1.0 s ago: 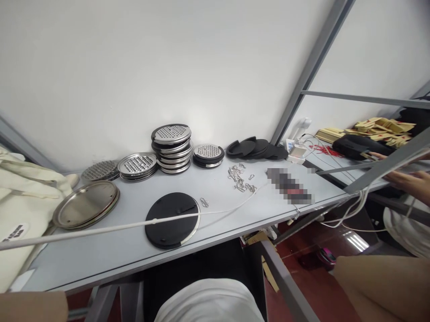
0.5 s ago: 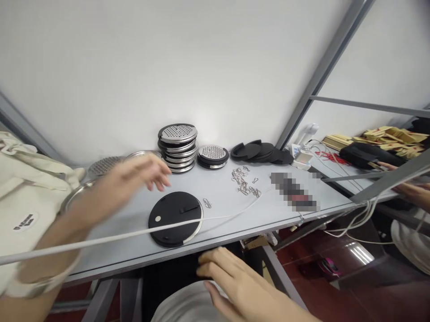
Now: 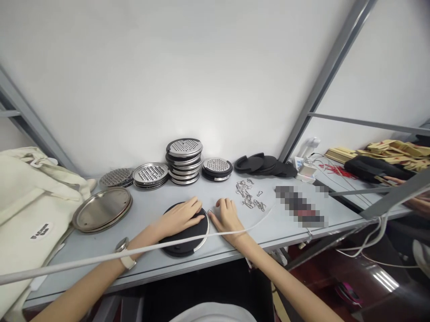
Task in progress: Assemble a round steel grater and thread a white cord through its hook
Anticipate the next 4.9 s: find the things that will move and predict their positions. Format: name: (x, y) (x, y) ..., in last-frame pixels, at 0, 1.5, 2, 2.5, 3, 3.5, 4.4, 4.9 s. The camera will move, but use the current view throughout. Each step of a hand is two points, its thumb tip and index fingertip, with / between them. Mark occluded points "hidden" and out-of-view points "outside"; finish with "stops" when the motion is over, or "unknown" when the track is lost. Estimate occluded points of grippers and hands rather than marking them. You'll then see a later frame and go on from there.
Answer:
round steel grater with black cover: (184, 230) (191, 222) stops
left hand: (203, 217)/(199, 216) (209, 201)/(210, 202) (207, 208)/(202, 207) (208, 213)/(207, 208) (209, 213)/(213, 207) (210, 214)/(213, 208) (211, 213)/(216, 201) (211, 213)/(216, 207)
right hand: (213, 212)/(215, 209) (213, 205)/(214, 203) (216, 202)/(216, 204) (214, 208)/(216, 211) stops

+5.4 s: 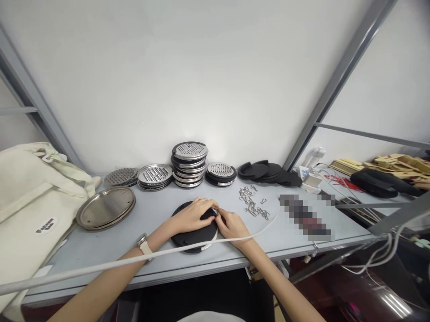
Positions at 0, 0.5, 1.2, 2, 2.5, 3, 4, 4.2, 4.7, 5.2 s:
right hand: (218, 215)/(213, 216) (218, 214)/(216, 220) (218, 214)/(219, 224) (218, 215)/(219, 222) stops

